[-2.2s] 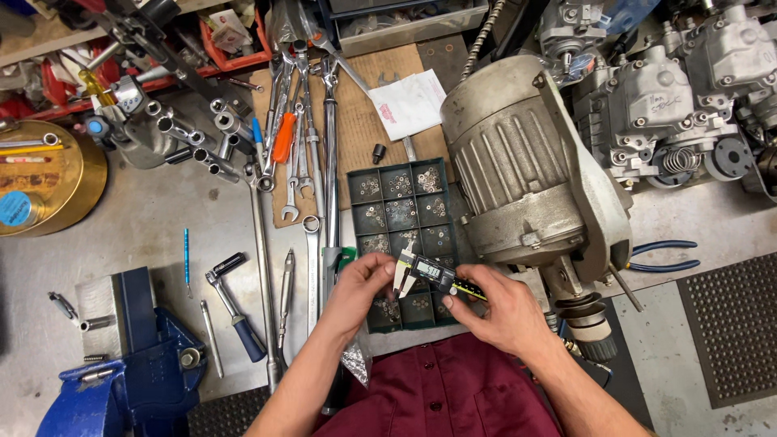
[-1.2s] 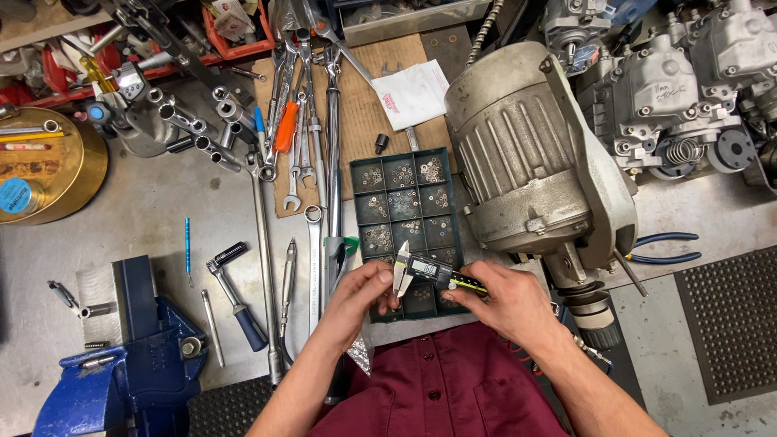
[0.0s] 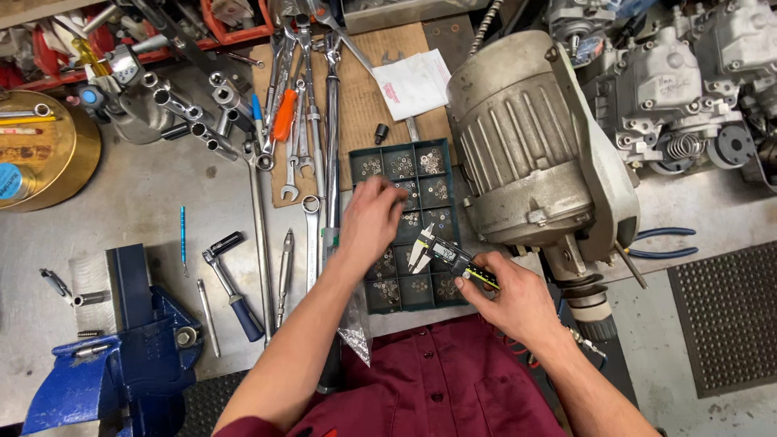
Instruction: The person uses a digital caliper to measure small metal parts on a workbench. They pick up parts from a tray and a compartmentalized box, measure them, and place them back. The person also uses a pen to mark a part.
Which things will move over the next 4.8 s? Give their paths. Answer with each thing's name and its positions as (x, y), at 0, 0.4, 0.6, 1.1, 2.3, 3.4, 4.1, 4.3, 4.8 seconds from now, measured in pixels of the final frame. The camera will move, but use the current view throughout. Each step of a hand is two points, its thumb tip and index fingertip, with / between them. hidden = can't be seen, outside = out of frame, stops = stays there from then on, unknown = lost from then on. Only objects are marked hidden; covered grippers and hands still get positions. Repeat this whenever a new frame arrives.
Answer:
digital caliper: (449, 256) (460, 261) (454, 258) (457, 261) (438, 279) (434, 277) (438, 281) stops
left hand: (399, 209)/(403, 201) (373, 212)/(377, 201) (362, 240)/(362, 233) (378, 235)/(376, 226) (395, 282)/(400, 285) (403, 288)/(403, 287) (401, 282)/(403, 288) (397, 280)/(402, 288) (409, 289)/(405, 297)
right hand: (461, 283)/(473, 268) (472, 288)/(483, 274) (468, 285)/(479, 273) (468, 289)/(480, 276) (462, 301)/(466, 280) (455, 303)/(461, 278) (459, 305)/(469, 287) (461, 306)/(471, 289) (465, 307)/(476, 291)

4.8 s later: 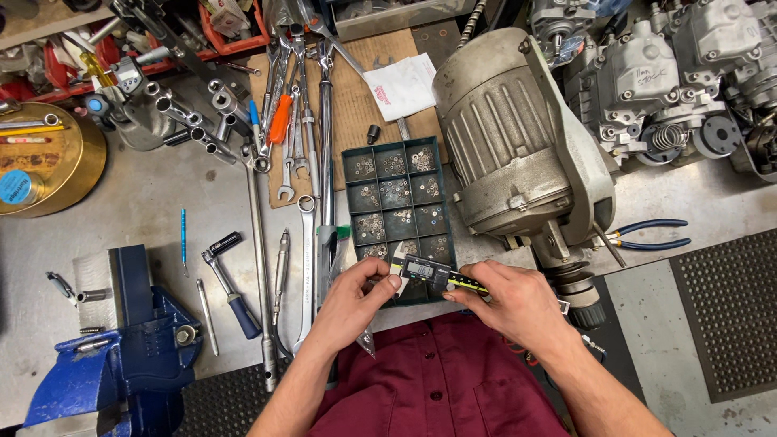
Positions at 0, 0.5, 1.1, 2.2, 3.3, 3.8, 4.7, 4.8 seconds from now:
digital caliper: (427, 272) (428, 274) (426, 273) (422, 271) (415, 254) (410, 254) (439, 243) (443, 245)
left hand: (398, 276)/(395, 285) (401, 277)/(395, 287) (397, 276)/(391, 285) (393, 280)/(387, 285) (228, 292)/(228, 291) (223, 316)/(222, 312) (356, 229)/(357, 223) (364, 226)/(364, 219)
right hand: (453, 294)/(464, 278) (453, 295)/(464, 279) (449, 294)/(460, 277) (446, 294)/(457, 279) (434, 282)/(443, 264) (428, 280)/(437, 264) (454, 271)/(467, 258) (457, 274)/(469, 260)

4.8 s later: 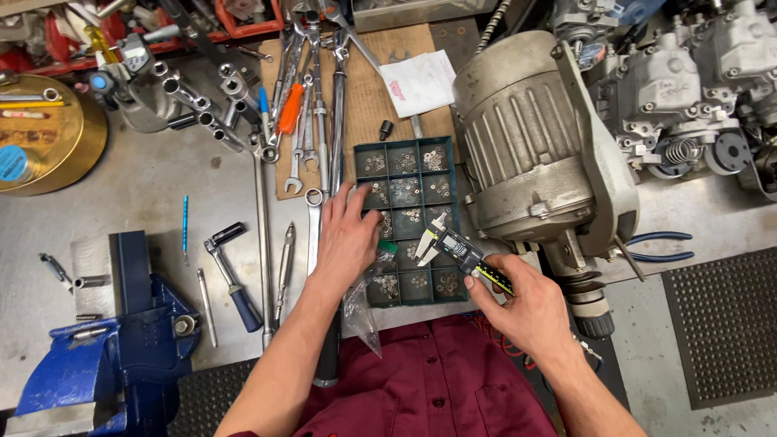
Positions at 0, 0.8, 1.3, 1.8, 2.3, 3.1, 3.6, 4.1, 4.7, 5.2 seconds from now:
digital caliper: (459, 250) (462, 242) (463, 240) (457, 241) (454, 241) (456, 241) (459, 241) (457, 240) (447, 239) (433, 251)
left hand: (376, 225)/(377, 218) (378, 231)/(381, 221) (382, 225)/(380, 221) (374, 222)/(372, 220) (369, 214)/(374, 219) (375, 236)/(377, 226) (381, 231)/(381, 220) (385, 225)/(379, 221) (373, 222)/(376, 219) (390, 250)/(390, 258)
right hand: (472, 280)/(485, 266) (475, 272)/(488, 258) (474, 268)/(488, 254) (468, 271)/(482, 258) (464, 272)/(477, 258) (468, 270)/(481, 258) (470, 272)/(482, 260) (468, 271)/(481, 259) (456, 268)/(469, 255) (451, 274)/(457, 254)

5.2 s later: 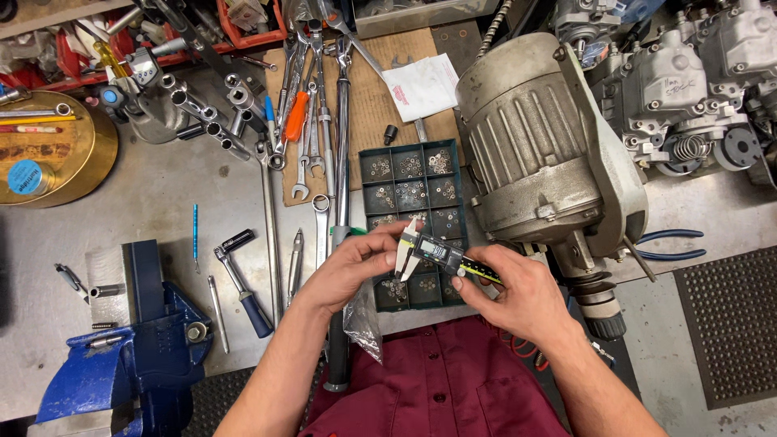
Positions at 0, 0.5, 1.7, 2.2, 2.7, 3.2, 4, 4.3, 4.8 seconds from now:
digital caliper: (442, 255) (440, 272) (439, 270) (371, 307) (290, 363) (312, 315) (294, 301) (303, 299) (304, 300)
small metal shim washer: (399, 274) (403, 300) hidden hidden hidden hidden hidden hidden hidden
left hand: (399, 255)/(399, 263) (403, 281)/(409, 289) (409, 280)/(400, 282) (341, 331)/(333, 338) (247, 389)/(255, 391) (232, 366)/(234, 357) (233, 357)/(230, 351) (242, 342)/(237, 331) (240, 317)/(237, 320)
right hand: (460, 278)/(465, 258) (463, 293)/(471, 274) (459, 291)/(469, 274) (396, 322)/(403, 303) (311, 382)/(309, 358) (328, 337)/(331, 318) (309, 322)/(313, 301) (317, 323)/(324, 302) (318, 322)/(324, 302)

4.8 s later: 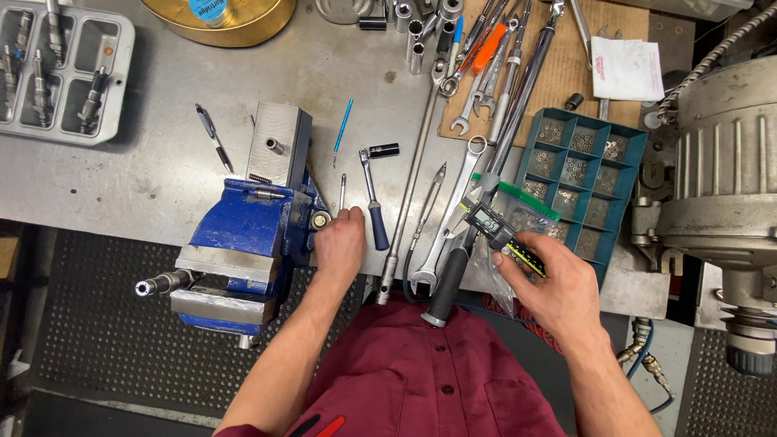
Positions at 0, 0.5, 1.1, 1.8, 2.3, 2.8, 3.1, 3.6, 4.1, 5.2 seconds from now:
digital caliper: (492, 227) (485, 230) (488, 241) (433, 284) (439, 307) (434, 297) (431, 294) (449, 264) (456, 266) (432, 280)
left hand: (357, 223)/(354, 225) (354, 225)/(357, 225) (340, 279)/(343, 255) (379, 283)/(385, 281) (399, 315)/(400, 318) (406, 312)/(394, 315) (402, 309)/(390, 315) (358, 266)/(358, 258) (352, 253)/(353, 242) (360, 295)/(359, 290)
right hand: (500, 253)/(516, 237) (493, 256)/(508, 239) (497, 266)/(511, 250) (458, 299)/(460, 277) (464, 325)/(473, 305) (455, 320)/(482, 302) (452, 318)/(472, 295) (466, 293)/(475, 273) (473, 294)/(481, 277) (451, 306)/(456, 285)

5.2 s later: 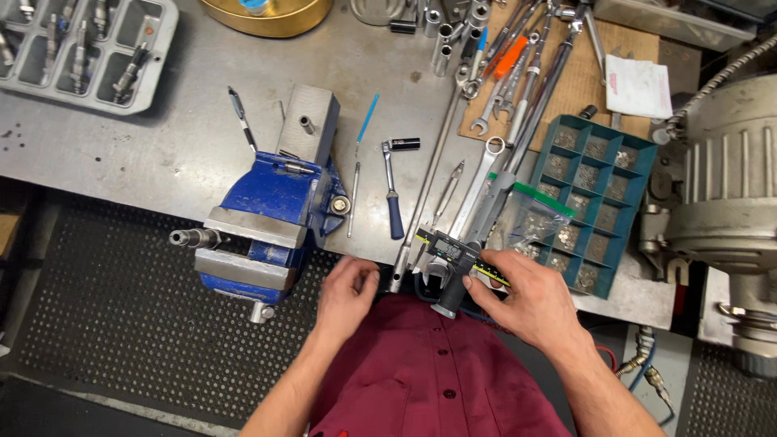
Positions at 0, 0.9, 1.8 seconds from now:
digital caliper: (453, 254) (46, 329) (189, 142)
left hand: (375, 274)/(375, 269) (66, 374)/(78, 367) outside
right hand: (470, 280)/(476, 259) (57, 358)/(73, 327) (177, 162)/(207, 159)

